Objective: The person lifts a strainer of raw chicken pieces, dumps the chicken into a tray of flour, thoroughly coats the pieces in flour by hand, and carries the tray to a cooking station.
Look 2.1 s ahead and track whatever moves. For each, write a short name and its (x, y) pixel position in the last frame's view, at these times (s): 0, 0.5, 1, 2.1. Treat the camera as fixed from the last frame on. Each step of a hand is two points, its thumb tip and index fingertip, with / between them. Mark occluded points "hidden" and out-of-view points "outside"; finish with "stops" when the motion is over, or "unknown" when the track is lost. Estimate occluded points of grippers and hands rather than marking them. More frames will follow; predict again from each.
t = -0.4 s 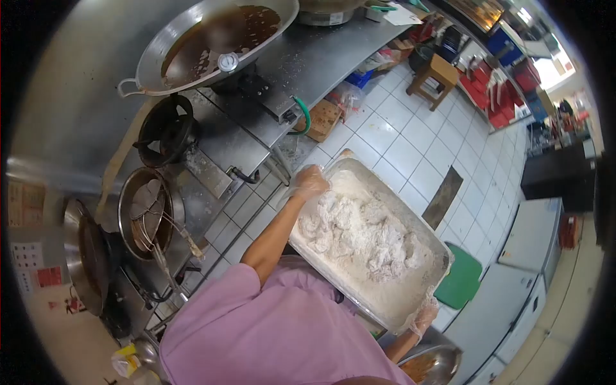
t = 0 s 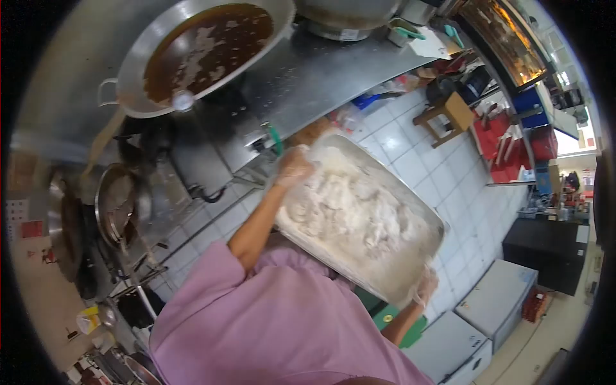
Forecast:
metal tray of flour and coated chicken: (358, 219) (367, 112) (357, 74) (352, 65)
left hand: (318, 164)/(306, 155) (317, 95)/(301, 102) (309, 64)/(289, 74) (279, 169)/(275, 172)
right hand: (425, 264)/(425, 269) (441, 116)/(445, 122) (416, 69)/(416, 72) (371, 63)/(362, 55)

